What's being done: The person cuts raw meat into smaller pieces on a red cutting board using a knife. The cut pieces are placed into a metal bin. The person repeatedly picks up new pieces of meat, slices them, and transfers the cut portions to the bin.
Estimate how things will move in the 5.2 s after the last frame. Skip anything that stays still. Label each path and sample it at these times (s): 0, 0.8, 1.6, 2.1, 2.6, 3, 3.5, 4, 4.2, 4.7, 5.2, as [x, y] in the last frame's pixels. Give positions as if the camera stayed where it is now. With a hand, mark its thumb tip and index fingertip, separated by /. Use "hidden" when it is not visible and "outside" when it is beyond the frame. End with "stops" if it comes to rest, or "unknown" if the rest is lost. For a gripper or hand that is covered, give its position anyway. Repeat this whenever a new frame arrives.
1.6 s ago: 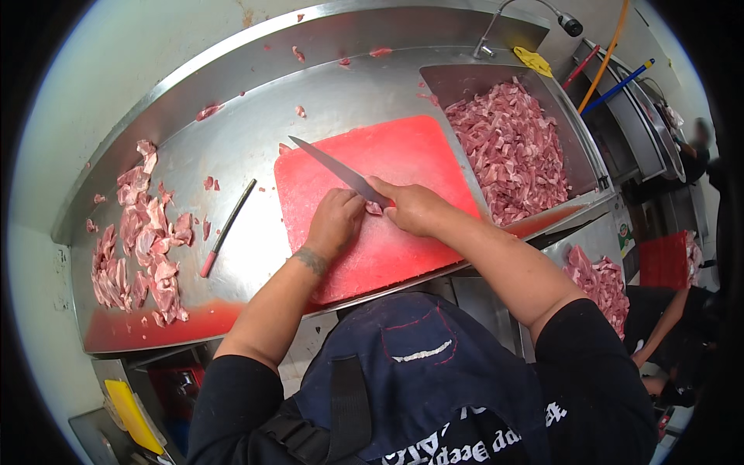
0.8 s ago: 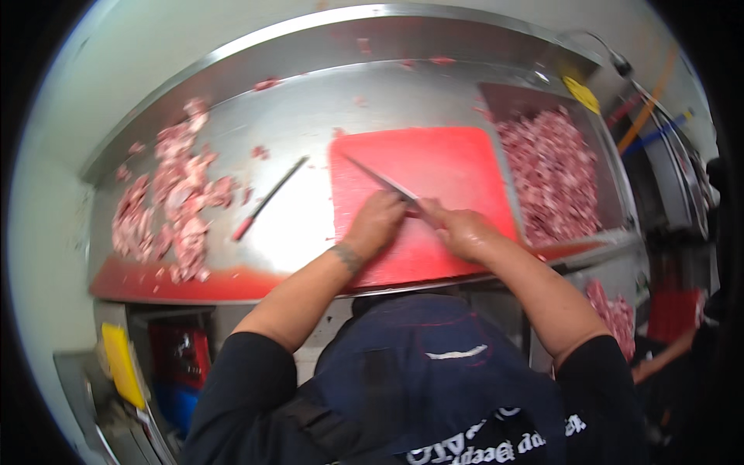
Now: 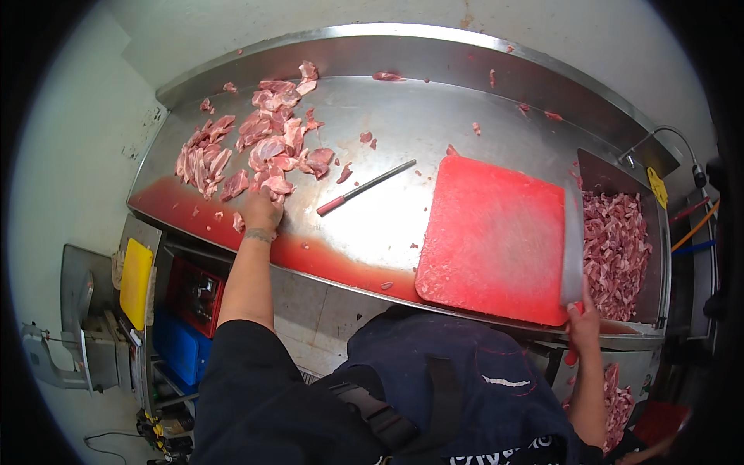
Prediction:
large red-handled knife: [573, 263] [549, 261] [548, 262] [551, 273] [527, 219] [545, 274] [535, 253] [505, 203] [523, 232] [497, 198] [531, 256]
large slab of raw meat: [274, 189] [271, 192] [394, 123] [525, 230] [521, 232] [521, 232] [523, 229] [519, 228] [518, 226] [518, 228] [519, 240]
left hand: [279, 197]/[269, 194] [264, 201]/[251, 196] [374, 126]/[374, 119] [503, 227]/[506, 204] [515, 226]/[518, 214] [511, 226]/[514, 211] [497, 218]/[500, 203] [495, 219]/[499, 204] [494, 219]/[495, 204] [496, 218]/[495, 202] [496, 248]/[499, 230]
right hand: [571, 306]/[585, 276] [549, 301]/[561, 270] [546, 296]/[557, 267] [553, 329]/[565, 291] [538, 267]/[538, 233] [554, 341]/[559, 302] [544, 302]/[547, 267] [522, 250]/[518, 217] [542, 278]/[539, 243] [521, 246]/[512, 210] [548, 317]/[550, 276]

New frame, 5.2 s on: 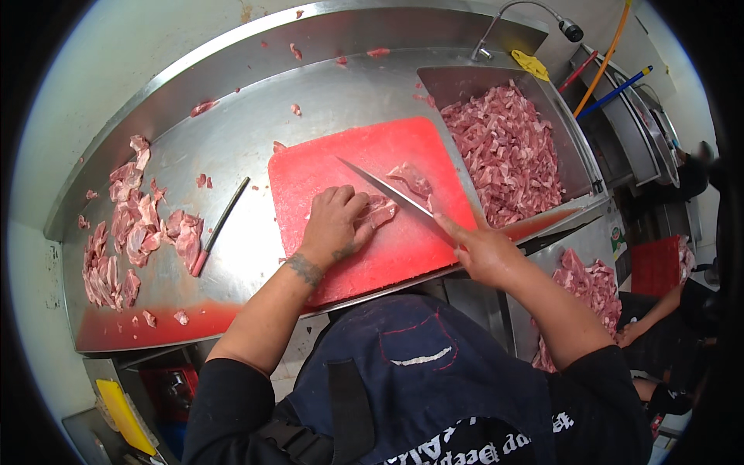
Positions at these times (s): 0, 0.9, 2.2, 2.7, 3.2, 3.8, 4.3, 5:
large red-handled knife: [409, 206] [403, 225] [364, 201] [372, 214] [365, 215] [321, 194] [495, 155] [372, 184]
large slab of raw meat: [365, 210] [362, 220] [353, 222] [353, 224] [347, 225] [348, 233] [357, 206] [363, 204]
left hand: [368, 219]/[361, 199] [357, 232]/[353, 204] [357, 232]/[343, 204] [354, 231]/[344, 205] [350, 232]/[335, 209] [357, 246]/[341, 210] [349, 226]/[353, 194] [354, 199]/[352, 178]
right hand: [461, 255]/[441, 215] [453, 269]/[429, 231] [423, 240]/[395, 207] [427, 256]/[399, 223] [432, 255]/[397, 221] [372, 228]/[340, 200] [510, 199]/[510, 157] [417, 216]/[390, 187]

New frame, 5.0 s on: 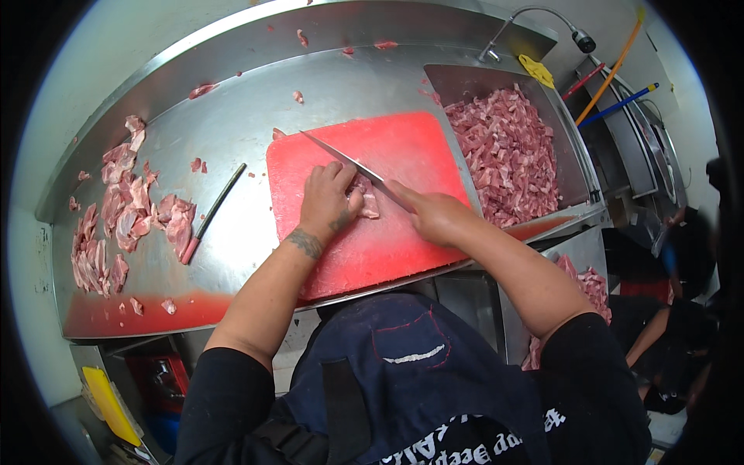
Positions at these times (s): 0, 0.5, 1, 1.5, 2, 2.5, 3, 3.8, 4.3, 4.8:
large red-handled knife: [372, 178] [396, 199] [390, 199] [321, 176] [322, 180] [482, 184] [426, 216] [407, 210] [347, 174] [334, 174]
large slab of raw meat: [362, 198] [360, 202] [358, 203] [320, 191] [321, 192] [362, 195] [371, 197] [369, 201] [369, 203] [365, 208]
left hand: [353, 191]/[353, 170] [348, 194]/[348, 175] [343, 200]/[340, 182] [308, 190]/[305, 175] [311, 191]/[302, 174] [353, 194]/[348, 179] [363, 189]/[355, 180] [359, 197]/[353, 186] [362, 207]/[359, 193] [367, 211]/[366, 201]
right hand: [416, 213]/[391, 181] [455, 237]/[424, 202] [452, 233]/[418, 200] [383, 201]/[342, 174] [373, 205]/[339, 178] [487, 219]/[485, 177] [477, 265]/[451, 224] [465, 258]/[441, 219] [402, 218]/[378, 181] [377, 210]/[354, 174]

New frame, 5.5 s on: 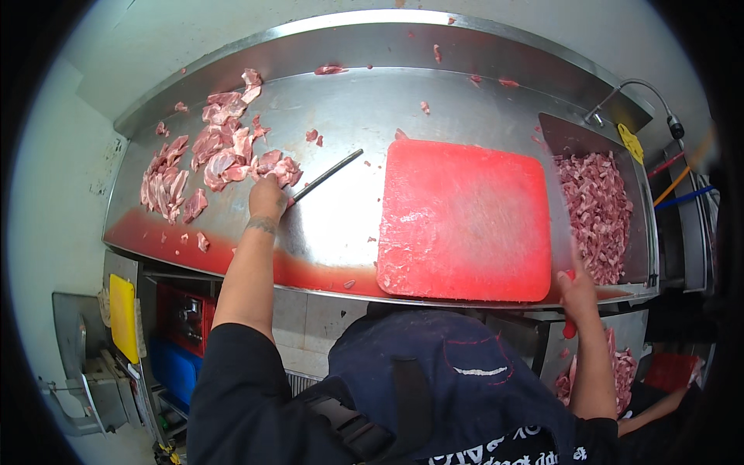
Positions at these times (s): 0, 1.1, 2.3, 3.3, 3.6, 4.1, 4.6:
large red-handled knife: [560, 230] [502, 275] [547, 269] [525, 259] [533, 274] [510, 240] [494, 232]
long fatty piece of raw meat: [278, 171] [477, 206] [489, 184] [480, 180] [470, 179] [472, 199] [470, 212]
left hand: [282, 188]/[274, 185] [437, 219]/[436, 226] [456, 182]/[459, 176] [485, 195]/[489, 192] [471, 215]/[479, 203] [468, 201]/[469, 191] [467, 208]/[471, 195]
right hand: [559, 278]/[570, 242] [518, 329]/[519, 288] [550, 328]/[566, 288] [535, 314]/[539, 275] [543, 337]/[552, 297] [521, 293]/[528, 252] [511, 278]/[509, 238]

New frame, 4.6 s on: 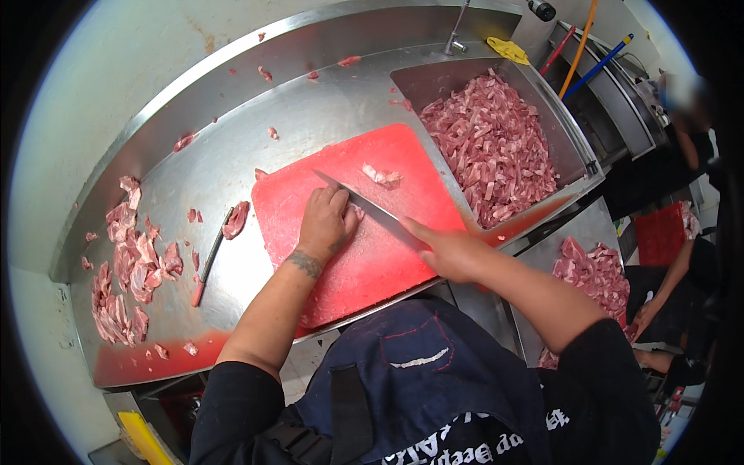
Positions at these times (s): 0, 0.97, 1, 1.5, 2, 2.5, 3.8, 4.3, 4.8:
large red-handled knife: [385, 220] [425, 245] [417, 249] [480, 185] [454, 241] [520, 315] [513, 328] [484, 318] [424, 309]
honing steel with red handle: [212, 256] [212, 256] [212, 256] [214, 252] [359, 231] [502, 314] [461, 342] [467, 347] [488, 348]
long fatty piece of raw meat: [353, 212] [343, 224] [339, 226] hidden hidden hidden hidden hidden hidden
left hand: [350, 209]/[347, 195] [319, 240]/[315, 223] [310, 243]/[306, 224] [210, 278]/[205, 272] [335, 252]/[333, 253] [461, 332]/[460, 327] [411, 342]/[413, 334] stops
right hand: [424, 254]/[405, 216] [477, 301]/[459, 260] [471, 300]/[453, 259] [488, 225]/[498, 187] [481, 295]/[482, 284] [522, 348]/[527, 340] [497, 360]/[504, 356] [480, 356]/[486, 354] [470, 349]/[471, 340]

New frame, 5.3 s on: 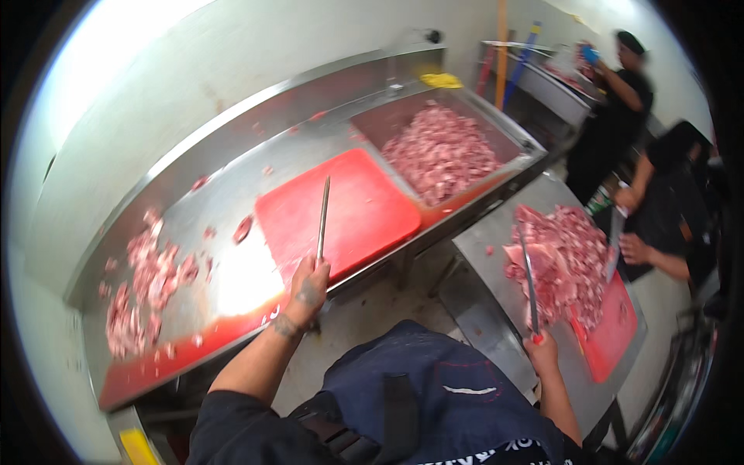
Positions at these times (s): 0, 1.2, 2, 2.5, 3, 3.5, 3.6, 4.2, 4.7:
large red-handled knife: [531, 288] [482, 294] [511, 363] [476, 305] [375, 248] [370, 246] [359, 242] [370, 239] [412, 181]
honing steel with red handle: [321, 242] [207, 259] stops
small oval piece of red meat: [243, 229] [236, 214] [351, 228] [328, 226] [322, 225] [325, 225] [325, 225] [315, 233] hidden
left hand: [324, 265]/[322, 268] [236, 211]/[236, 209] [334, 235]/[347, 224] [313, 224]/[322, 216] [324, 244]/[325, 235] [324, 238]/[325, 231] [324, 238]/[325, 232] [315, 251]/[313, 245] [191, 306]/[183, 300]
right hand: [524, 342]/[531, 333] [471, 344]/[484, 345] [506, 402]/[516, 402] [481, 360]/[493, 350] [412, 289]/[402, 253] [420, 273]/[396, 247] [405, 267]/[381, 242] [417, 260]/[392, 235] [435, 205]/[422, 178]

